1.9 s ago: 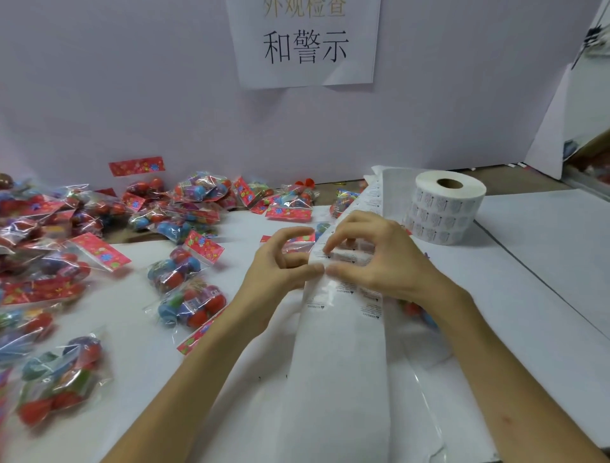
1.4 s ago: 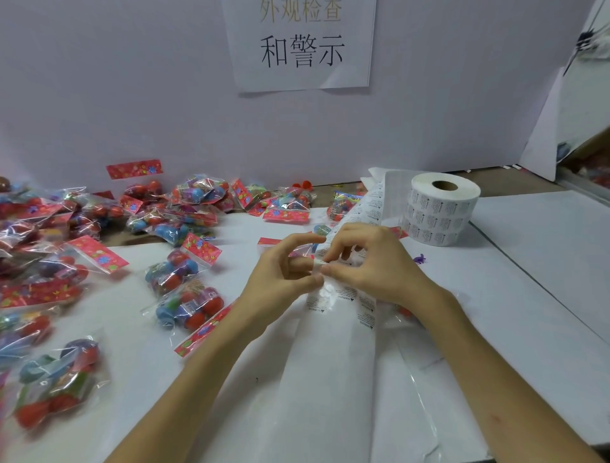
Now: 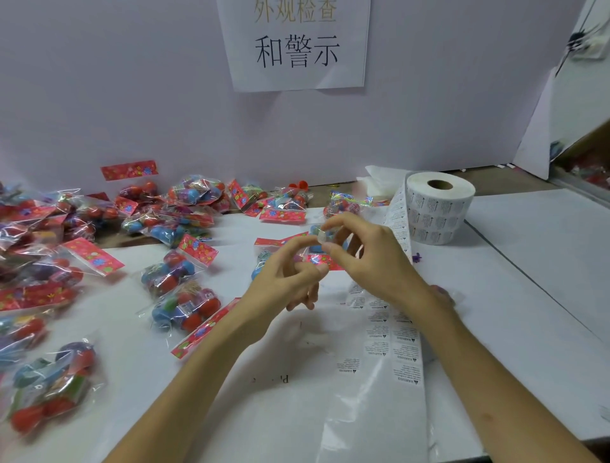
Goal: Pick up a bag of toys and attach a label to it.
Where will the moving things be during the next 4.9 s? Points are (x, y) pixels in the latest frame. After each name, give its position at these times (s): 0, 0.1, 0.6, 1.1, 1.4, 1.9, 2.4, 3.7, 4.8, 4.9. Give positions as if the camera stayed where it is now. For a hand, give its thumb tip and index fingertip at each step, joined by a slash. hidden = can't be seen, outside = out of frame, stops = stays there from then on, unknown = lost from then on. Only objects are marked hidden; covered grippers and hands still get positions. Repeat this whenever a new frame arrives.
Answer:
bag of red, purple and blue toy eggs: (270, 260) (270, 260) (270, 260) (270, 260) (286, 254) (268, 224) (251, 224) (229, 228) (249, 228) (255, 227)
small white warning label: (323, 236) (320, 232) (323, 240) (322, 230) (319, 230) (323, 227) (300, 223) (283, 232) (292, 235) (300, 243)
left hand: (327, 263)/(325, 238) (327, 263)/(322, 239) (319, 270)/(323, 242) (266, 249)/(244, 256) (285, 261)/(267, 254) (277, 239)/(276, 231) (269, 239)/(262, 226) (277, 233)/(271, 224) (284, 237)/(279, 228) (293, 243)/(289, 229)
right hand: (321, 242)/(322, 230) (314, 259)/(315, 226) (325, 240)/(330, 238) (333, 232)/(328, 232) (333, 233)/(324, 228) (337, 230)/(329, 225) (317, 237)/(304, 226) (310, 245)/(283, 235) (308, 239)/(309, 222) (305, 237)/(306, 226)

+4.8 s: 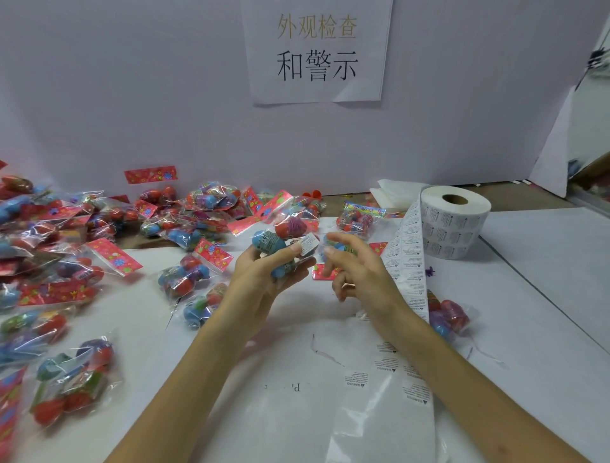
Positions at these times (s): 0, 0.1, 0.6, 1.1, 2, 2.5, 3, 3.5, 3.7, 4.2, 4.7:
bag of red, purple and blue toy eggs: (281, 239) (288, 239) (302, 241) (300, 244) stops
small white warning label: (308, 244) (315, 252) (321, 262) (320, 260) (320, 257) (318, 257) (324, 263) (320, 262) (314, 267) (315, 268) (315, 260)
left hand: (300, 246)/(295, 237) (309, 252)/(305, 238) (320, 259)/(316, 243) (328, 272)/(311, 247) (317, 252)/(312, 243) (314, 250)/(310, 241) (315, 258)/(314, 245) (315, 250)/(312, 242) (303, 256)/(305, 246) (303, 257)/(305, 249) (301, 252)/(302, 244)
right hand: (324, 249)/(324, 232) (321, 246)/(322, 236) (327, 248)/(324, 255) (329, 248)/(325, 259) (325, 251)/(322, 249) (323, 260)/(320, 251) (327, 252)/(326, 261) (328, 251)/(320, 256) (319, 256)/(318, 254) (323, 255)/(319, 256) (310, 276)/(315, 250)

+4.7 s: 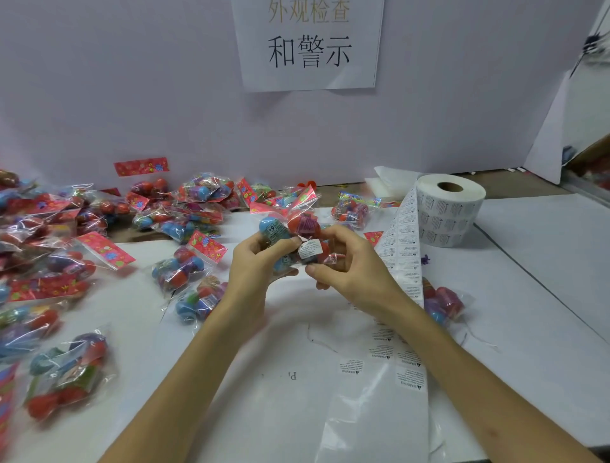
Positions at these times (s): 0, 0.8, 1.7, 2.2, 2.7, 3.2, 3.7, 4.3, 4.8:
bag of red, purple and blue toy eggs: (293, 234) (291, 237) (322, 277) hidden hidden hidden hidden hidden hidden
bag of mostly blue toy eggs: hidden (331, 250) (331, 250) (331, 250) (331, 250) (331, 242) (330, 244) (319, 246) (314, 253)
small white warning label: (310, 249) (302, 253) (318, 306) hidden hidden hidden hidden hidden hidden
left hand: (295, 242)/(297, 234) (279, 219)/(293, 228) (314, 236)/(321, 243) unknown
right hand: (305, 265)/(310, 239) (318, 241)/(315, 233) (333, 257)/(329, 249) unknown

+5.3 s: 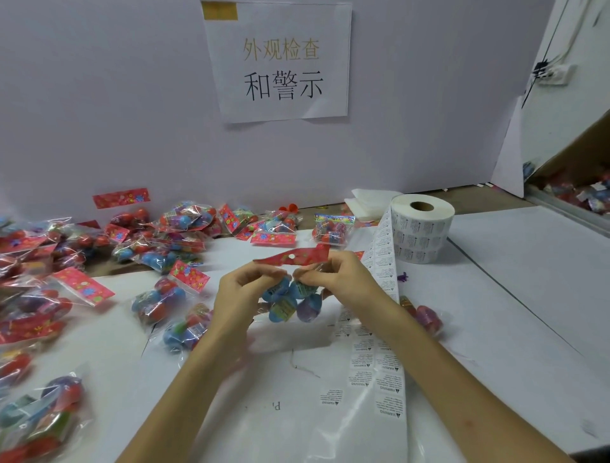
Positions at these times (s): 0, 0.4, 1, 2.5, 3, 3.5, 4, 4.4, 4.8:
white strip of warning labels: (367, 362) (367, 362) (368, 359) (316, 309) (318, 306) (327, 312) (327, 313) (335, 318) (334, 323)
bag of mostly blue toy eggs: (293, 289) (293, 288) (302, 276) stops
left hand: (276, 277)/(287, 278) (277, 260)/(282, 267) (329, 332)/(323, 325) (307, 296)/(317, 283) (310, 298)/(319, 284) (318, 305)/(328, 288) (320, 310)/(330, 292) (324, 314)/(336, 296) (327, 320)/(336, 297)
right hand: (295, 273)/(295, 271) (300, 267)/(301, 270) (364, 245)/(380, 217) (302, 280)/(301, 269) (308, 274)/(309, 275) (313, 269)/(315, 265) (314, 277)/(314, 275) (316, 281)/(321, 277) (322, 279)/(322, 280)

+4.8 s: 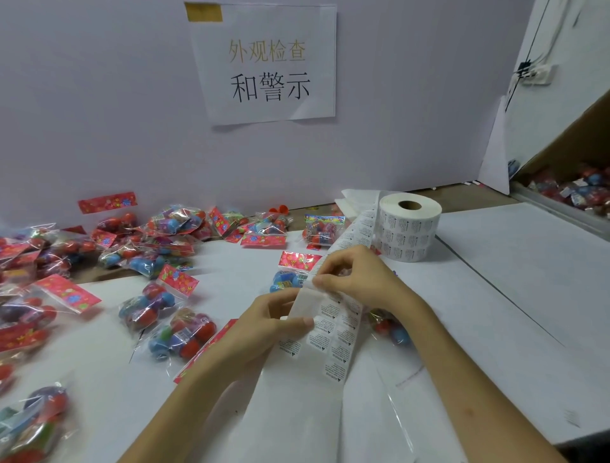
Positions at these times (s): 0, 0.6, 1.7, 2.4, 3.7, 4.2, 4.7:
white strip of warning labels: (323, 324) (356, 358) stops
bag of mostly blue toy eggs: (290, 277) (290, 277) (294, 286) (268, 266) (238, 261) (229, 264) (222, 266)
small white warning label: (311, 283) (300, 262) (311, 239) (291, 237) (283, 242) (277, 246) (260, 257)
left hand: (316, 320)/(326, 298) (289, 269)/(308, 275) (281, 292)/(279, 277) (260, 274)/(249, 269) (254, 268)/(256, 261) (244, 267)/(242, 263) (247, 260)/(249, 251)
right hand: (312, 280)/(311, 281) (304, 258)/(306, 259) (314, 275)/(308, 241) (297, 271)/(298, 237) (304, 252)/(285, 245) (302, 254)/(280, 247) (286, 269)/(263, 260)

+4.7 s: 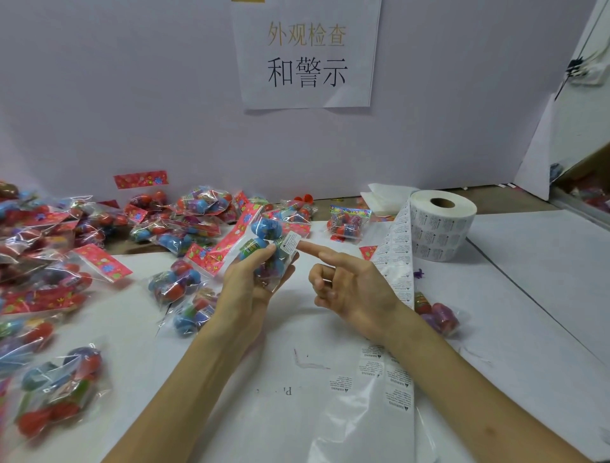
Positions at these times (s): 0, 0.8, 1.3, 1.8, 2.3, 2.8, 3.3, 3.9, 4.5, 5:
bag of mostly blue toy eggs: (260, 245) (257, 247) (285, 248) (291, 253) (289, 254) (288, 253) (293, 255) (291, 255) stops
small white warning label: (290, 242) (286, 244) (308, 257) (316, 258) (317, 259) (314, 262) (319, 266) (318, 262) stops
left hand: (275, 245)/(277, 236) (278, 246)/(273, 240) (309, 259)/(298, 247) (308, 260)/(299, 249) (304, 258)/(299, 252) (303, 256)/(298, 250) (307, 256)/(298, 250) (303, 258)/(300, 251) stops
right hand: (316, 257)/(292, 246) (310, 261)/(289, 247) (312, 250)/(315, 239) (315, 251)/(318, 261) (308, 267)/(318, 263) (318, 253)/(316, 262) (321, 254)/(320, 265) (308, 264)/(315, 258) (311, 268)/(315, 253) (320, 254)/(314, 257)

